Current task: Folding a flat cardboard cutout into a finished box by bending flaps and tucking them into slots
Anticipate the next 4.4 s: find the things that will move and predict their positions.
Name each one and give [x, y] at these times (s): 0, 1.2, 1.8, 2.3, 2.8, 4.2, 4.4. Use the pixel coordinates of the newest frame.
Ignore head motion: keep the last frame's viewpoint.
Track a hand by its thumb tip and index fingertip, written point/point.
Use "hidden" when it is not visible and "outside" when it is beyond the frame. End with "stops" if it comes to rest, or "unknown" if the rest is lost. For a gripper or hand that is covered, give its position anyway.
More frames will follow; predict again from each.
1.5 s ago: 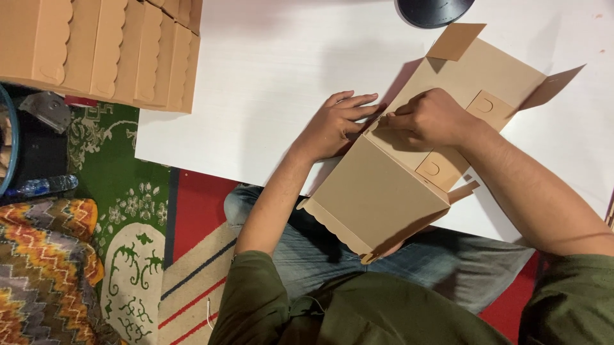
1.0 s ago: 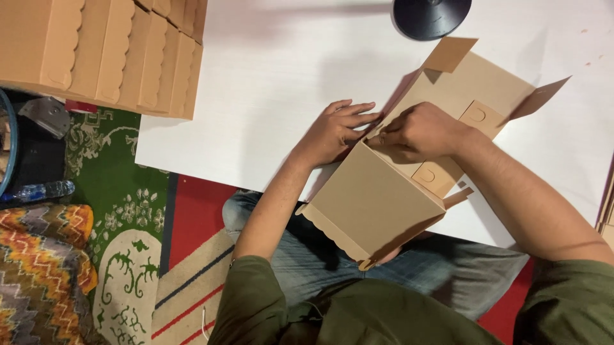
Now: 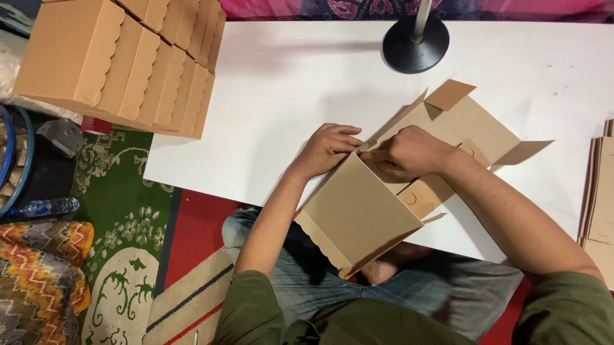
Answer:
right hand: [383, 165]/[383, 161] [383, 161]/[384, 155] [389, 147]/[395, 147] [386, 151]/[394, 154] [387, 149]/[392, 151] [389, 155]/[386, 152] [390, 153]/[385, 149]

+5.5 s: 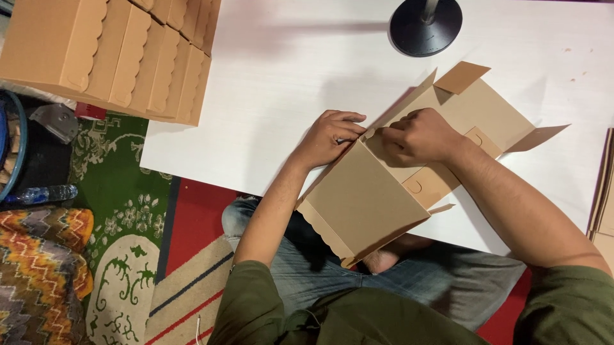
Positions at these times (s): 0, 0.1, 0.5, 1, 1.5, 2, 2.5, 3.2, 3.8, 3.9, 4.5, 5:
partly folded brown cardboard box: [405, 170] [405, 170] [404, 170] [404, 170] [404, 170] [404, 169] [404, 171] [404, 173] [404, 171] [404, 171] [401, 140] [399, 137]
left hand: [359, 144]/[361, 145] [359, 144]/[361, 145] [359, 143]/[361, 145] [359, 144]/[360, 145] [359, 145]/[360, 146] [360, 145]/[361, 146] [360, 145]/[361, 147] [360, 146]/[362, 146] [363, 145]/[363, 142] [362, 142]/[363, 138] [305, 97]/[311, 105] [314, 96]/[308, 89]
right hand: [395, 140]/[392, 138] [386, 147]/[388, 146] [384, 145]/[386, 143] [392, 138]/[394, 137] [392, 146]/[395, 145] [392, 142]/[383, 136] [382, 151]/[378, 145] [382, 152]/[382, 149] [379, 150]/[379, 144] [378, 147]/[377, 142] [392, 118]/[389, 107] [398, 118]/[394, 107]

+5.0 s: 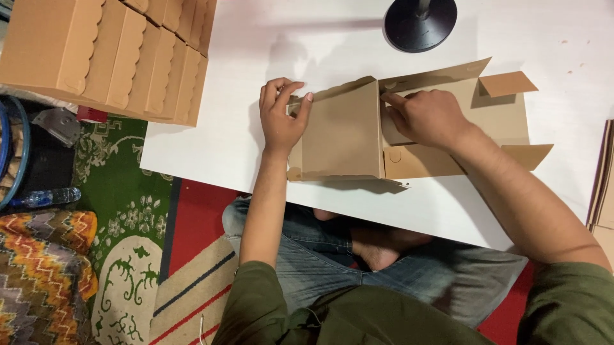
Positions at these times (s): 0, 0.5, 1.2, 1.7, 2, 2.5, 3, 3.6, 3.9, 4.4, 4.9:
left hand: [311, 93]/[304, 86] [322, 101]/[323, 101] stops
right hand: [396, 113]/[393, 101] [411, 110]/[384, 97] [405, 112]/[392, 105] [403, 109]/[401, 104] [406, 108]/[402, 101] [406, 105]/[408, 103] [409, 102]/[414, 102] [410, 102]/[416, 101] [408, 103]/[413, 103] [410, 101]/[419, 99] [413, 101]/[424, 97]

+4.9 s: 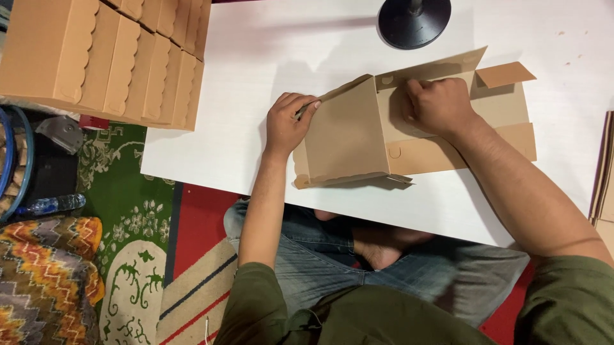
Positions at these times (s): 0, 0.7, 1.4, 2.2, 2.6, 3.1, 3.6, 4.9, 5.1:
partly folded brown cardboard box: [398, 129] [401, 127] [391, 155] [405, 183] [401, 180] stops
left hand: [317, 102]/[319, 101] [316, 101]/[318, 102] [308, 102]/[317, 98] [345, 148]/[339, 118] [362, 116]/[372, 76] [381, 129]/[382, 69] stops
right hand: [410, 100]/[421, 96] [425, 90]/[436, 89] [400, 126]/[392, 119] [386, 163]/[377, 163] [383, 157]/[365, 153] [389, 142]/[387, 137] [401, 125]/[399, 127] [405, 111]/[406, 91] [405, 110]/[405, 93]

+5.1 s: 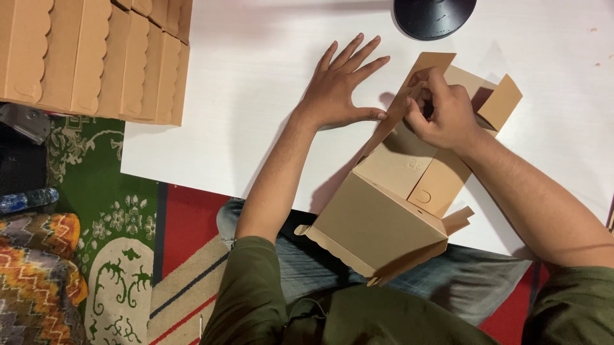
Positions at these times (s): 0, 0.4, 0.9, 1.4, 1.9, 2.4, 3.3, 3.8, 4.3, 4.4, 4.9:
partly folded brown cardboard box: [408, 172] [408, 173] [405, 177] [401, 178] [399, 180] [401, 179] [394, 181] [393, 178] [395, 176] stops
right hand: [415, 103]/[416, 84] [418, 104]/[416, 88] [413, 103]/[410, 87] [406, 103]/[407, 89] [402, 99]/[401, 89] [403, 99]/[398, 87] [401, 99]/[396, 84] [404, 105]/[398, 87] stops

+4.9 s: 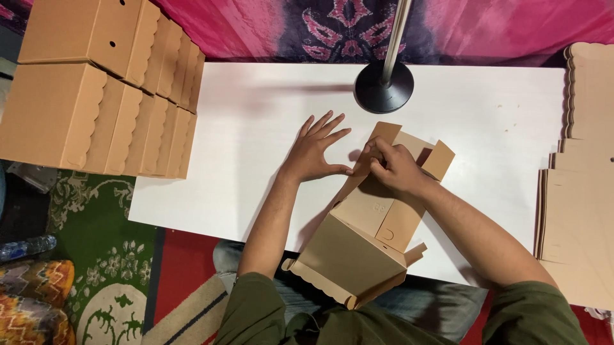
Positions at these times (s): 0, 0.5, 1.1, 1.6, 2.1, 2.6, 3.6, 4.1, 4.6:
left hand: [355, 176]/[351, 131] [355, 176]/[351, 131] [355, 176]/[351, 131] [355, 175]/[351, 131] [355, 175]/[351, 131] [355, 176]/[351, 132] [346, 191]/[360, 163] [343, 198]/[361, 160] [333, 206]/[360, 164]
right hand: [372, 163]/[367, 151] [371, 162]/[367, 150] [371, 164]/[367, 151] [370, 164]/[367, 152] [370, 163]/[366, 152] [370, 164]/[367, 152] [372, 142]/[364, 128] [373, 140]/[365, 126] [386, 127]/[376, 121]

